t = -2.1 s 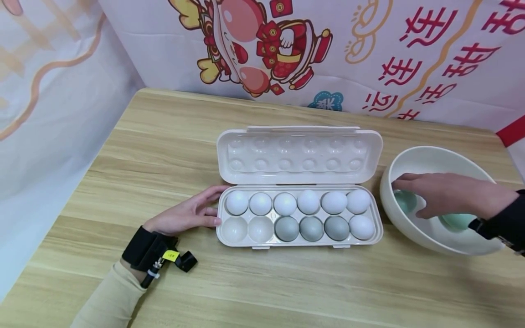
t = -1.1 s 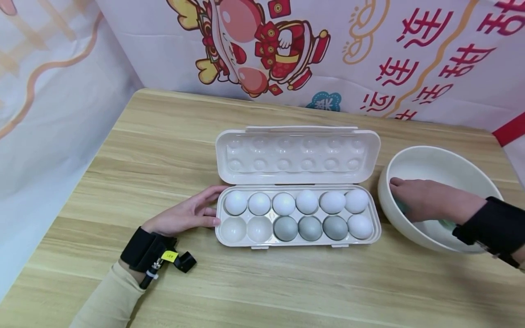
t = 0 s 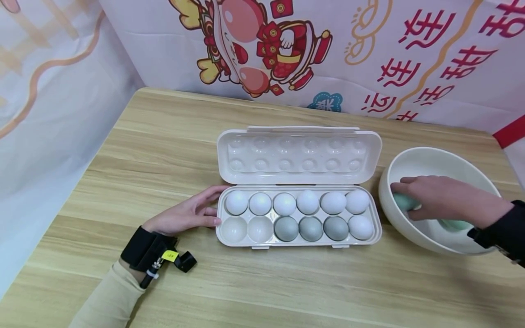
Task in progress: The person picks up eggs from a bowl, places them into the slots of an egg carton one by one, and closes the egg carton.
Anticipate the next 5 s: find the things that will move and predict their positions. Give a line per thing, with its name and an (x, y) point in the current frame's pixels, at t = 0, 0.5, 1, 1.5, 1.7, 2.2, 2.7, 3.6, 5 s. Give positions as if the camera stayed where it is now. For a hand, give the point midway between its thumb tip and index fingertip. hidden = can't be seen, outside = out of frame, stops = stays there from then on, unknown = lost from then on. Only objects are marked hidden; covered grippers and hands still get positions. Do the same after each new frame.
mint green egg: (406, 200) (414, 191) (417, 188) (409, 190) (405, 192) (387, 197) (364, 206) (334, 209) (278, 232)
right hand: (393, 207) (401, 200) (405, 197) (396, 198) (392, 199) (379, 202) (357, 209) (325, 208) (271, 230)

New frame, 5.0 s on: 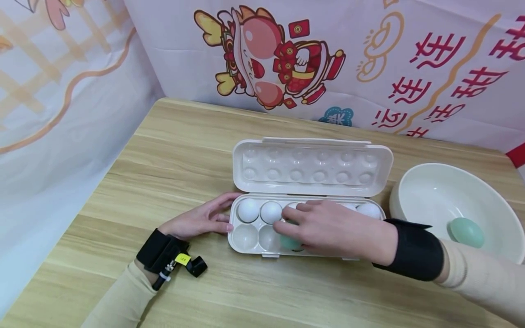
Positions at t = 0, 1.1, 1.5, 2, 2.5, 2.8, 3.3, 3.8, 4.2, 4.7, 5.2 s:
mint green egg: (291, 239) (267, 235) (264, 238) (265, 238) (267, 239) (268, 239) (271, 234) stops
right hand: (285, 236) (263, 236) (262, 237) (261, 234) (261, 233) (267, 233) (288, 223) (314, 210) (331, 205) (347, 204) (370, 197)

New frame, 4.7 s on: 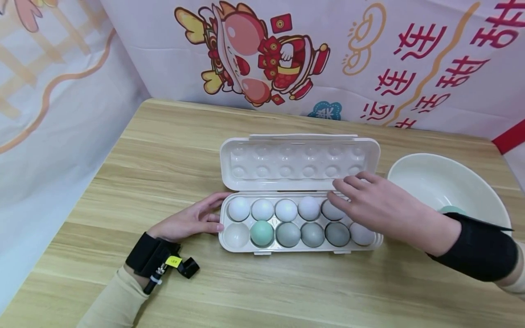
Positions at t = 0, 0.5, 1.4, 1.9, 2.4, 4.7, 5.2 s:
right hand: (336, 199) (358, 191) (390, 194) (400, 193) (412, 197) unknown

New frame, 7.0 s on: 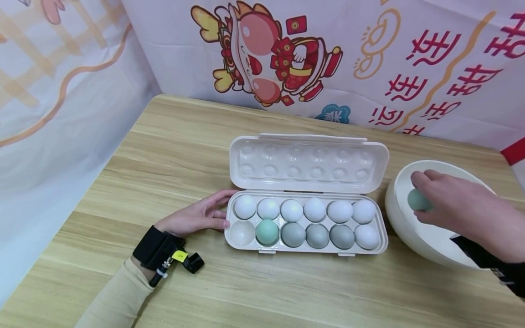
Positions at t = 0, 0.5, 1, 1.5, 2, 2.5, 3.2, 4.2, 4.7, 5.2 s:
mint green egg: (421, 200) (389, 196) (358, 197) (331, 200) (307, 207) (282, 216) (253, 224) hidden hidden (240, 238)
right hand: (409, 204) (378, 201) (344, 202) (318, 204) (295, 209) (273, 218) (246, 221) (223, 223) stops

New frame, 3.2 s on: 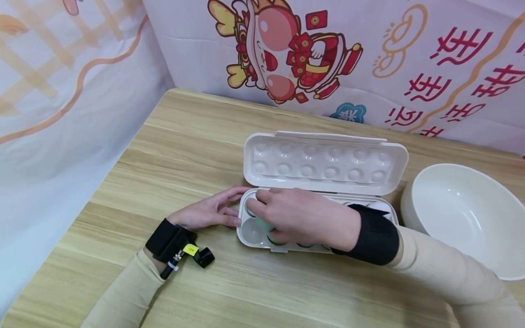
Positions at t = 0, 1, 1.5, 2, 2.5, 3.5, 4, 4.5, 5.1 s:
mint green egg: (266, 222) hidden hidden (252, 236) (254, 230) stops
right hand: (260, 220) (236, 221) (236, 221) (239, 220) (258, 210) (311, 188) (340, 166) (366, 158) (383, 151)

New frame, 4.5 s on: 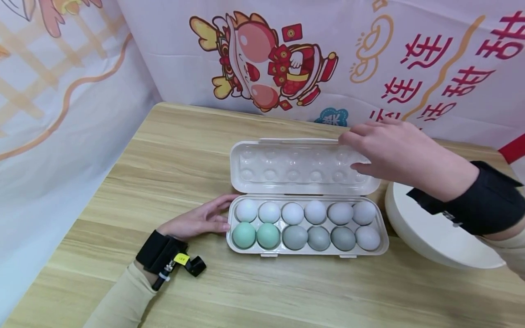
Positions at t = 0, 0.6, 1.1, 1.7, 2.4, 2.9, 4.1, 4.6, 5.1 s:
white plastic egg carton with hinged lid: (308, 198) (308, 198) (308, 197) (308, 197) (308, 199) (310, 203) (309, 220) (309, 224) (308, 227)
left hand: (232, 211) (232, 212) (233, 211) (232, 211) (232, 211) (232, 211) (230, 210) (230, 211) (230, 200)
right hand: (343, 159) (361, 152) (354, 157) (350, 158) (353, 166) (356, 172) (363, 224) (364, 241) (361, 249)

